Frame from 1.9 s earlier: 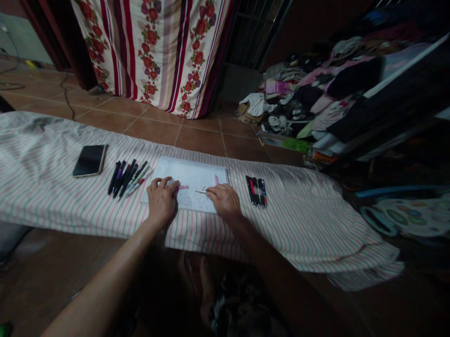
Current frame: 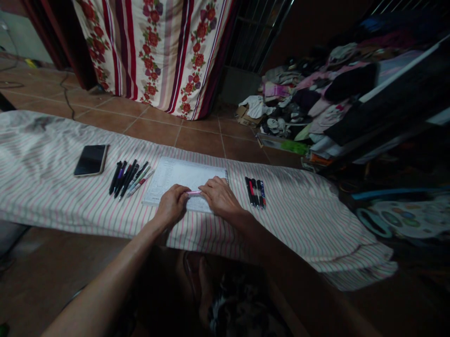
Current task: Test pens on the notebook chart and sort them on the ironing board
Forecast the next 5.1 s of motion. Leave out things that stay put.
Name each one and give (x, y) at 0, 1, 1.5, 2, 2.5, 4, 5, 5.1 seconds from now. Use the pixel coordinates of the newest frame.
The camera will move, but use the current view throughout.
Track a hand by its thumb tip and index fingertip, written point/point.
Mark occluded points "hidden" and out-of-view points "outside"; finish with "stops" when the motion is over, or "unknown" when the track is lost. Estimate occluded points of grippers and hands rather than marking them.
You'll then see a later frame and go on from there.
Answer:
pink pen barrel: (191, 194) (187, 182) (198, 194) (198, 192) (197, 194) (194, 196) (197, 194) (198, 194)
thin pen ink refill: (200, 193) (196, 167) (213, 180) (212, 181) (211, 183) (214, 183) stops
left hand: (188, 193)/(192, 193) (188, 185)/(189, 184) (200, 196)/(200, 195) (197, 195)/(199, 193) (198, 195)/(200, 202) (196, 197)/(200, 199) stops
right hand: (200, 193)/(199, 193) (213, 165)/(212, 160) (210, 177)/(207, 180) (211, 176)/(208, 181) (212, 176)/(207, 182) (216, 175)/(212, 180) (214, 178)/(212, 183) (214, 179)/(212, 183)

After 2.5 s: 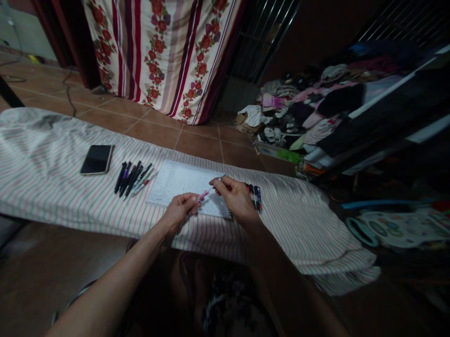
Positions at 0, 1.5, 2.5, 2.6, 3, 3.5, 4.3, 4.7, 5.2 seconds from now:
right hand: (215, 180)/(210, 185) (220, 180)/(215, 183) (218, 182)/(215, 186) (218, 182)/(215, 186) (215, 183)/(214, 190) (218, 183)/(219, 190) (214, 183)/(215, 184) (213, 184)/(213, 183) (201, 191)/(201, 188)

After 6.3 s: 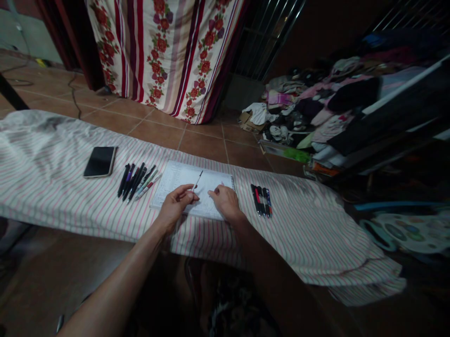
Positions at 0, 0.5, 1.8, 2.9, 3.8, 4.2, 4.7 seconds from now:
pink pen barrel: (193, 191) (194, 193) (202, 199) stops
thin pen ink refill: (198, 180) (199, 181) (209, 188) stops
left hand: (197, 194)/(195, 188) (198, 195)/(196, 191) (206, 201)/(204, 198) stops
right hand: (210, 192)/(214, 195) (209, 191)/(208, 194) (217, 175)/(216, 177) (213, 179)/(212, 181) (211, 183)/(210, 183) (232, 182)/(232, 181) (221, 189)/(223, 190)

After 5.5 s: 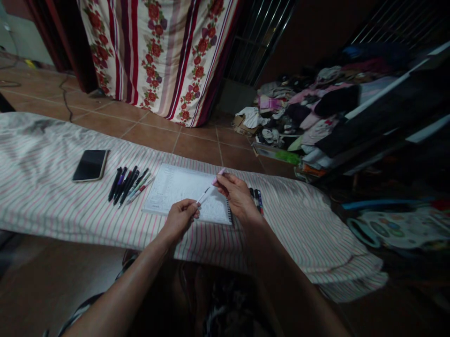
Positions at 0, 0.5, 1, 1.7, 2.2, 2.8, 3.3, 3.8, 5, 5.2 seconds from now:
short pink pen tip section: (219, 177) (216, 178) (217, 176) (216, 177) (213, 178) (210, 182) (205, 189) (206, 190) stops
right hand: (217, 175)/(217, 177) (214, 177)/(214, 177) (214, 178)/(215, 176) (214, 177)/(216, 177) (212, 178)/(213, 178) (208, 183)/(210, 182) (201, 192)/(203, 189) (202, 192)/(204, 190) (196, 196)/(203, 202) (195, 196)/(201, 201)

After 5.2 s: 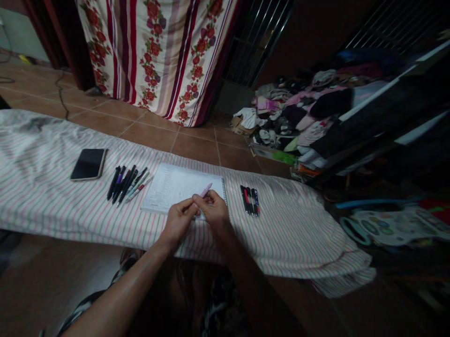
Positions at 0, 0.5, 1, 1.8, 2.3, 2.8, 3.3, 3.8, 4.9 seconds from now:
short pink pen tip section: (206, 191) (208, 191) (211, 194) (214, 196) (211, 194) (211, 197) (209, 199) stops
left hand: (201, 204)/(204, 202) (205, 206)/(206, 203) (205, 208)/(204, 202) (205, 210)/(206, 203) (204, 208)/(205, 205) (203, 211)/(206, 205) (201, 213)/(205, 220) (201, 213)/(206, 218) (199, 214)/(205, 200)
right hand: (194, 195)/(200, 200) (205, 193)/(204, 190) (202, 195)/(208, 199) (201, 192)/(210, 206) (217, 190)/(213, 187) (214, 191)/(215, 194) (212, 189)/(214, 193) (209, 189)/(208, 188) (208, 185)/(224, 204)

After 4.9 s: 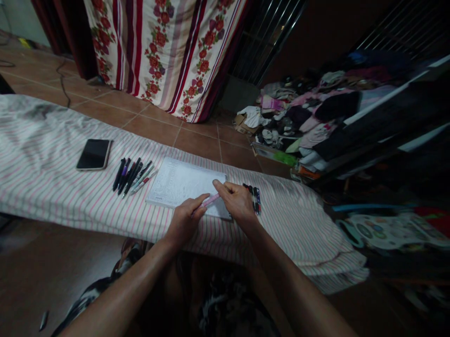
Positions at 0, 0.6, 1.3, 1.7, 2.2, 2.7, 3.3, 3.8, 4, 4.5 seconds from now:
pink pen barrel: (206, 202) (208, 204) (203, 215) (218, 258) hidden hidden hidden hidden hidden hidden
short pink pen tip section: (214, 197) (216, 198) (214, 209) (230, 244) hidden hidden hidden hidden hidden hidden
left hand: (205, 209)/(210, 196) (207, 209)/(211, 200) (208, 217)/(211, 209) (226, 284)/(222, 259) unknown
right hand: (215, 181)/(230, 200) (216, 180)/(226, 201) (215, 189)/(226, 212) (275, 257)/(251, 229) unknown

